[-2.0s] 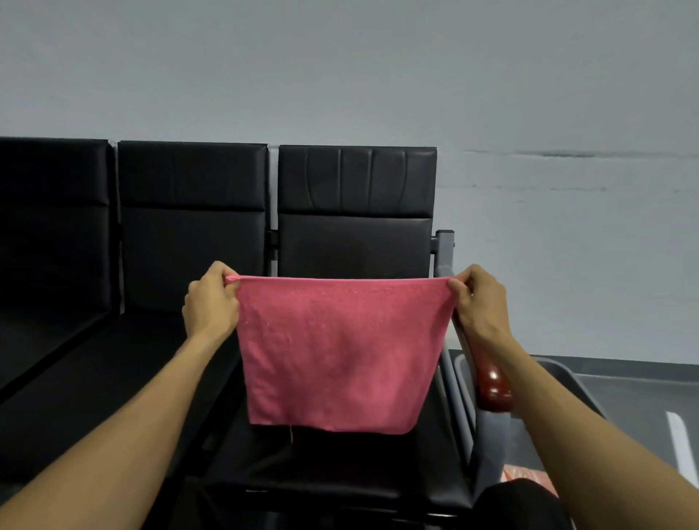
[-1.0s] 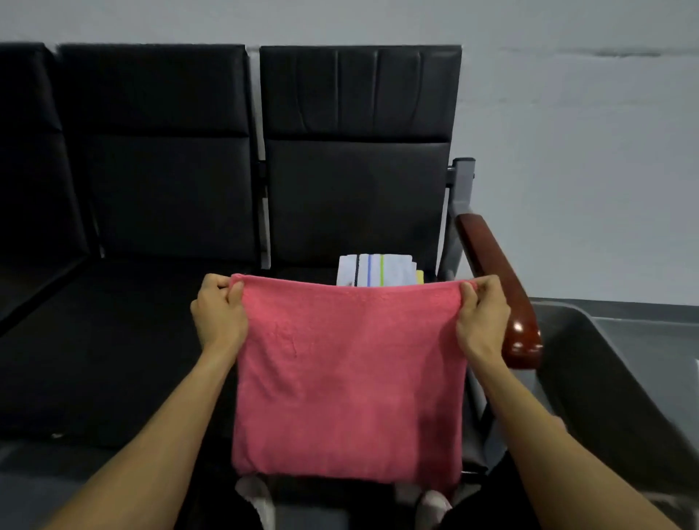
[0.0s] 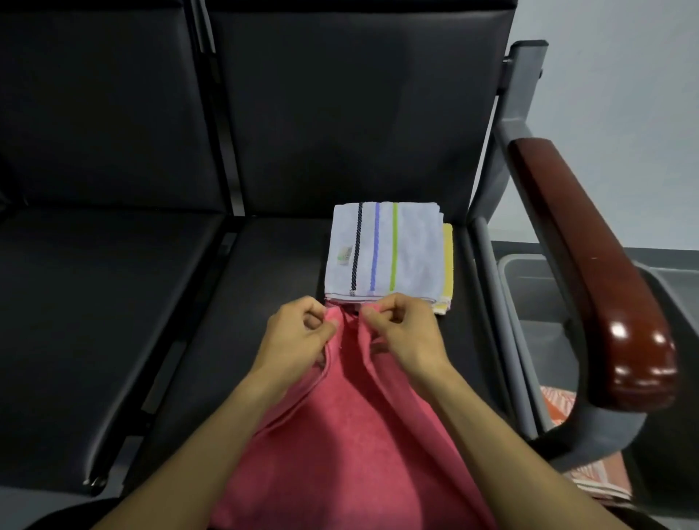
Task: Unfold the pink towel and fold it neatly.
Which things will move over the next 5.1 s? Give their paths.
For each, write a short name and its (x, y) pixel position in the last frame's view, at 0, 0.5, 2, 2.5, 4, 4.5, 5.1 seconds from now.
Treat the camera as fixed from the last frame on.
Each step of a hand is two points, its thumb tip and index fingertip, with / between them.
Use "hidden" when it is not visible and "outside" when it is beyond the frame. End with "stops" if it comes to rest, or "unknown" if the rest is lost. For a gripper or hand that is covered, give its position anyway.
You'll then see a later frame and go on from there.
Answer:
pink towel: (349, 437) (343, 442) (338, 438) (333, 433) (313, 424) (314, 403) (322, 325)
left hand: (334, 321)/(330, 327) (340, 325)/(334, 333) (311, 340)/(316, 336) (299, 330)/(304, 324) (271, 294)/(281, 287) (233, 223)/(244, 209) (171, 133)/(187, 132)
right hand: (362, 311)/(367, 317) (349, 329)/(334, 327) (369, 353)/(387, 356) (384, 330)/(389, 326) (366, 340)/(382, 332) (411, 267)/(437, 257) (436, 196)/(501, 187)

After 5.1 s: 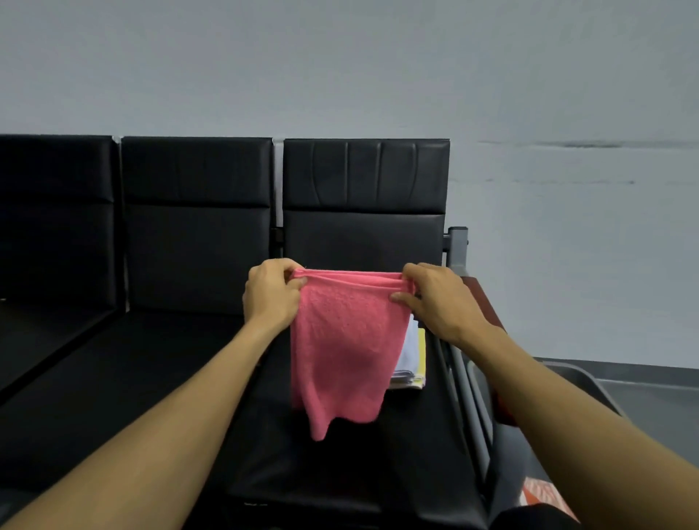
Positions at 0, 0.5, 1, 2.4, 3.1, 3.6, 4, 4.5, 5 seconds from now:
pink towel: (347, 344) (359, 340) (364, 389) (357, 440) (358, 447) (356, 450) (358, 453) (356, 442) (361, 413)
left hand: (301, 273)/(306, 273) (303, 265)/(306, 268) (306, 278)/(312, 281) (332, 413)/(324, 393) (326, 436)/(334, 402) (346, 409)/(345, 390) (348, 418)/(335, 393) (338, 402)/(330, 394) (341, 394)/(352, 374)
right hand: (388, 295)/(408, 292) (404, 264)/(410, 275) (421, 286)/(422, 297) (390, 420)/(395, 397) (388, 442)/(379, 402) (358, 411)/(361, 399) (371, 419)/(386, 396) (380, 402)/(389, 396) (394, 396)/(373, 386)

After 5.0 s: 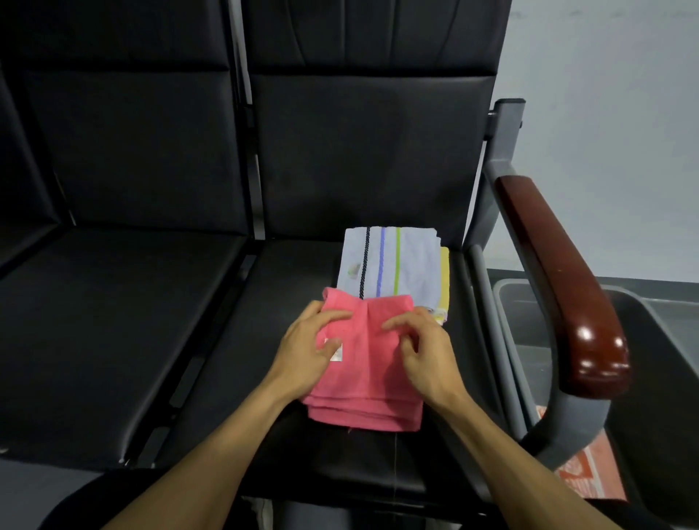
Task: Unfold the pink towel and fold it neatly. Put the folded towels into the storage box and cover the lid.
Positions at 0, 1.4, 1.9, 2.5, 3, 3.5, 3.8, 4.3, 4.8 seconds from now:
pink towel: (366, 361) (393, 270) (391, 289) (561, 182) (667, 296) (606, 284) (561, 367) stops
stack of folded towels with striped white top: (393, 267) (392, 314) (394, 343) (566, 273) (690, 374) (629, 339) hidden hidden hidden
left hand: (339, 338)/(353, 313) (374, 248)/(369, 253) (374, 262)/(374, 273) (577, 146)/(561, 167) (697, 268)/(665, 281) (630, 254)/(583, 265) (610, 269)/(571, 266) (636, 288)/(595, 284) outside
right hand: (411, 342)/(383, 331) (420, 243)/(440, 228) (423, 263)/(432, 260) (681, 146)/(663, 142) outside (695, 274)/(684, 293) (664, 285)/(668, 298) (658, 294)/(659, 300) outside

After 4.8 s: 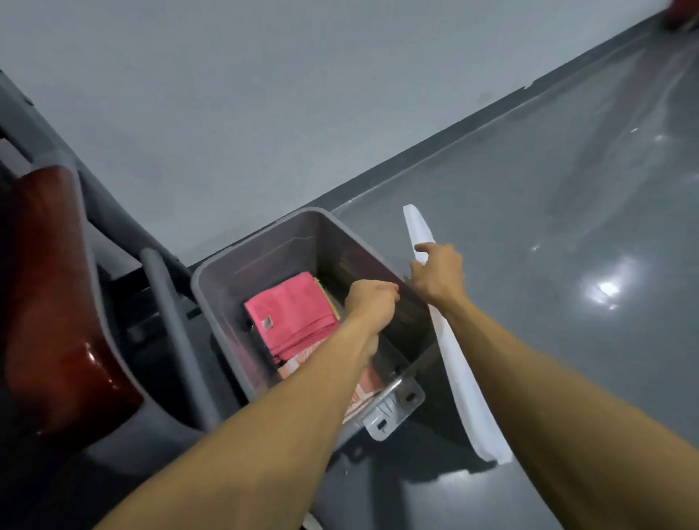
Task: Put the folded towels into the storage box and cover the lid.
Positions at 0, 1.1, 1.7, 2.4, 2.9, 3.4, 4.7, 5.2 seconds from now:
white storage box lid: (453, 344) (406, 300) (320, 315) (317, 314) (306, 306) (295, 309) (314, 315) (313, 315)
left hand: (404, 293)/(404, 291) (356, 313)/(346, 302) (252, 364)/(226, 365) (360, 368)/(352, 351) (353, 388)/(349, 374) (345, 396)/(349, 374) (400, 421)/(380, 377) (377, 401)/(368, 389)
right hand: (416, 260)/(416, 250) (386, 290)/(355, 274) (289, 353)/(277, 332) (370, 354)/(364, 325) (404, 343)/(421, 311) (402, 342)/(422, 321) (417, 345)/(425, 369) (412, 344)/(454, 326)

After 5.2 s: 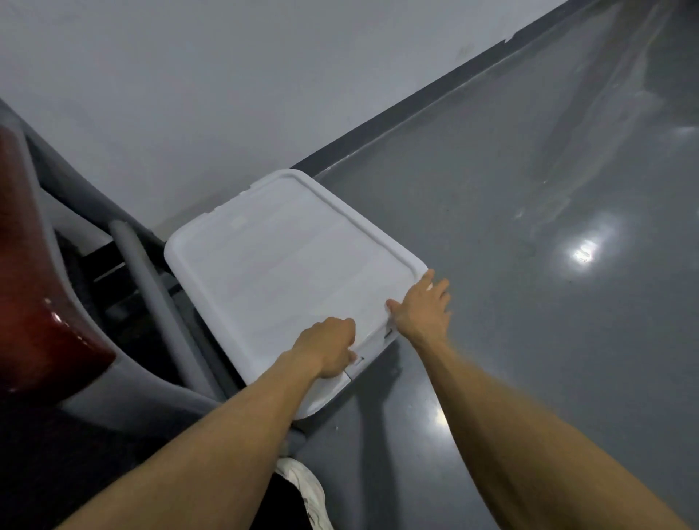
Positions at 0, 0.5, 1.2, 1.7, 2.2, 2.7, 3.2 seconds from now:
white storage box lid: (295, 282) (335, 283) stops
left hand: (356, 352)/(348, 342) (199, 206)/(198, 195) (149, 190)/(138, 182) (161, 192)/(152, 183) (163, 191)/(154, 183) (162, 188)/(151, 180) (158, 182)/(145, 172)
right hand: (389, 297)/(430, 278) (238, 223)/(250, 205) (198, 206)/(222, 213) (199, 204)/(221, 203) (193, 204)/(219, 201) (204, 213)/(224, 203) (209, 221)/(219, 201)

